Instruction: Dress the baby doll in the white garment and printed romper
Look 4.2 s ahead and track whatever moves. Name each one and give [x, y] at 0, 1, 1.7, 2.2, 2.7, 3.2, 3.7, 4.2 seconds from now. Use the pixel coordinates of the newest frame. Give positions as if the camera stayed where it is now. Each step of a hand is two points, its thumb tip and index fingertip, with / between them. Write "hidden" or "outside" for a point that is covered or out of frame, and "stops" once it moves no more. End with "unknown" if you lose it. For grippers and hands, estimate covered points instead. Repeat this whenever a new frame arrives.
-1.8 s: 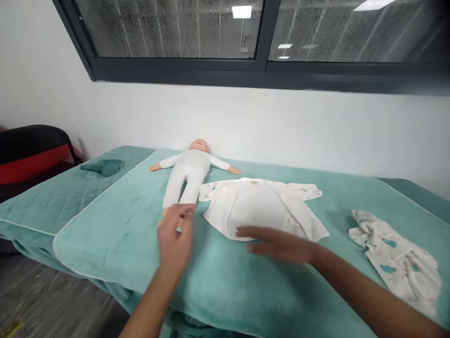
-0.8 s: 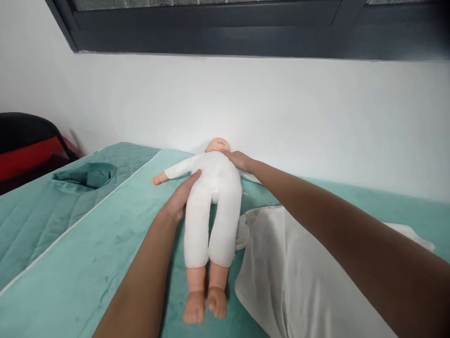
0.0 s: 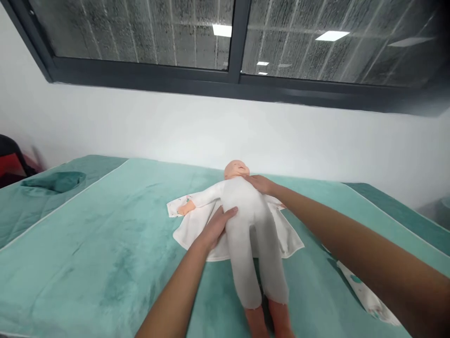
baby doll with white cloth body: [247, 212] [247, 213] [250, 212] [250, 218] [245, 214] [235, 216] [238, 217] [239, 218]
white printed long-sleeve baby shirt: [221, 235] [221, 231] [220, 228] [220, 224] [219, 221] [232, 209] [233, 211] [248, 215]
left hand: [238, 207]/[240, 203] [205, 204]/[205, 203] [202, 199]/[203, 201] [205, 198]/[207, 201] [205, 199]/[207, 196] [236, 188]/[241, 187] [234, 216]/[229, 202] [264, 198]/[260, 191]
right hand: [241, 175]/[242, 183] [209, 191]/[212, 191] [215, 193]/[220, 195] [260, 187]/[261, 191] [261, 193]/[265, 188] [252, 198]/[254, 188] [253, 199]/[252, 190] [290, 204]/[287, 203]

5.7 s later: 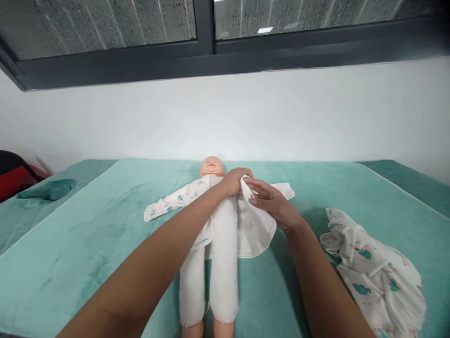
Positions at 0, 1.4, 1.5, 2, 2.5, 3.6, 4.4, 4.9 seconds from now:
baby doll with white cloth body: [217, 214] [214, 226] [214, 226] [214, 226] [210, 228] [211, 216] [195, 248] [195, 248]
white printed long-sleeve baby shirt: [243, 214] [183, 224] [184, 223] [183, 227] [135, 251] [178, 226] [91, 303] [91, 303]
white printed baby pants: [376, 270] [376, 270] [376, 270] [376, 270] [376, 270] [376, 270] [401, 290] outside
left hand: [249, 187]/[250, 183] [149, 207]/[154, 195] [146, 207]/[150, 196] [140, 219]/[144, 204] [184, 214]/[190, 209] [188, 197]/[192, 195] [184, 252]/[191, 246] outside/[201, 278]
right hand: [251, 200]/[246, 182] [246, 195]/[249, 206] [246, 196]/[249, 207] [251, 197]/[257, 215] [234, 205]/[245, 218] [247, 210]/[250, 207] [383, 271]/[366, 249] [191, 316]/[204, 259]

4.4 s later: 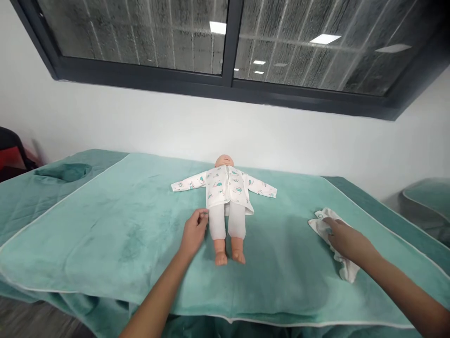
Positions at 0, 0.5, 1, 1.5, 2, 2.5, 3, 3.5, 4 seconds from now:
white printed baby pants: [337, 244] [230, 262] [188, 234] [218, 244] hidden [260, 277] [215, 272] [224, 262] [235, 282]
left hand: [208, 216]/[211, 214] [235, 230]/[235, 211] [212, 226]/[213, 215] [216, 230]/[222, 226] [221, 185]/[217, 179] [242, 219]/[232, 221] [225, 196]/[228, 198] [227, 236]/[232, 220] [239, 247]/[237, 245]
right hand: [328, 232]/[321, 223] [247, 201]/[244, 192] [216, 208]/[211, 193] [236, 195]/[235, 196] [226, 190]/[224, 185] [258, 162]/[250, 180] [229, 220]/[222, 221] [239, 223]/[225, 226] [248, 254]/[245, 257]

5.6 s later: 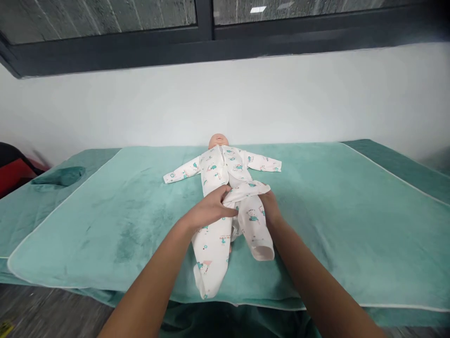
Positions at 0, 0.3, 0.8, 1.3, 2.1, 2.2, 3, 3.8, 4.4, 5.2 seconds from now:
white printed baby pants: [231, 225] [231, 215] [219, 214] [217, 215] [213, 220] [214, 221] [217, 219] [217, 217] [235, 254] [230, 249]
left hand: [238, 211]/[237, 200] [230, 187]/[230, 183] [210, 192]/[212, 185] [210, 196]/[214, 190] [202, 186]/[204, 190] [203, 188]/[205, 191] [206, 195]/[210, 190] [202, 192]/[204, 194] [206, 256]/[215, 256] [198, 239]/[206, 246]
right hand: [250, 190]/[247, 187] [250, 184]/[246, 183] [220, 198]/[227, 194] [219, 183]/[221, 182] [222, 220]/[209, 210] [220, 216]/[211, 212] [214, 194]/[208, 189] [216, 199]/[209, 194] [221, 223]/[224, 218] [225, 227]/[226, 222]

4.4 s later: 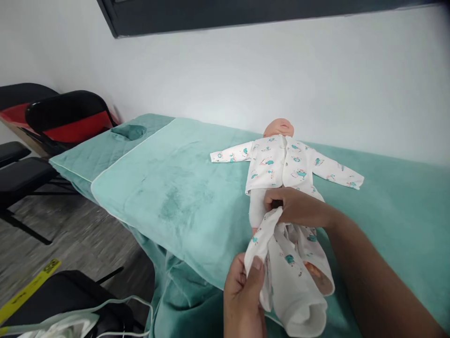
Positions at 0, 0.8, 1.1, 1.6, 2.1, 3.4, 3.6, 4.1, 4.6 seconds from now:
white printed baby pants: [288, 263] [280, 253] [279, 246] [277, 240] [278, 244] [272, 244] [270, 239] [276, 230] [277, 225]
left hand: [257, 252]/[261, 254] [247, 228]/[250, 237] [245, 212]/[244, 221] [248, 200]/[246, 208] [253, 238]/[250, 240] [255, 244]/[250, 265] [240, 219]/[236, 232] [243, 195]/[242, 204] [243, 190]/[241, 195]
right hand: [271, 220]/[276, 215] [274, 226]/[275, 221] [269, 227]/[267, 219] [272, 227]/[261, 211] [276, 225]/[263, 207] [272, 226]/[263, 217] [275, 228]/[262, 213] [273, 204]/[268, 201] [275, 198]/[277, 200]

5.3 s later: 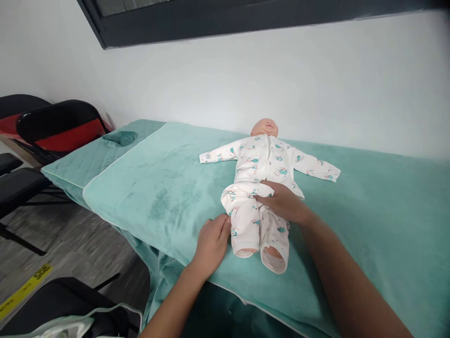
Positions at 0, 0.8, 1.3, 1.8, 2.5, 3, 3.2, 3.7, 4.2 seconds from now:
left hand: [229, 219]/[232, 233] [224, 201]/[226, 206] [235, 177]/[238, 170] [254, 182]/[255, 169] [247, 176]/[251, 170] [220, 160]/[222, 171] [207, 165]/[207, 168] [238, 182]/[239, 182] [236, 205]/[242, 202]
right hand: [254, 195]/[254, 192] [255, 198]/[253, 194] [268, 191]/[264, 186] [270, 177]/[271, 181] [267, 180]/[268, 181] [284, 170]/[288, 176] unknown

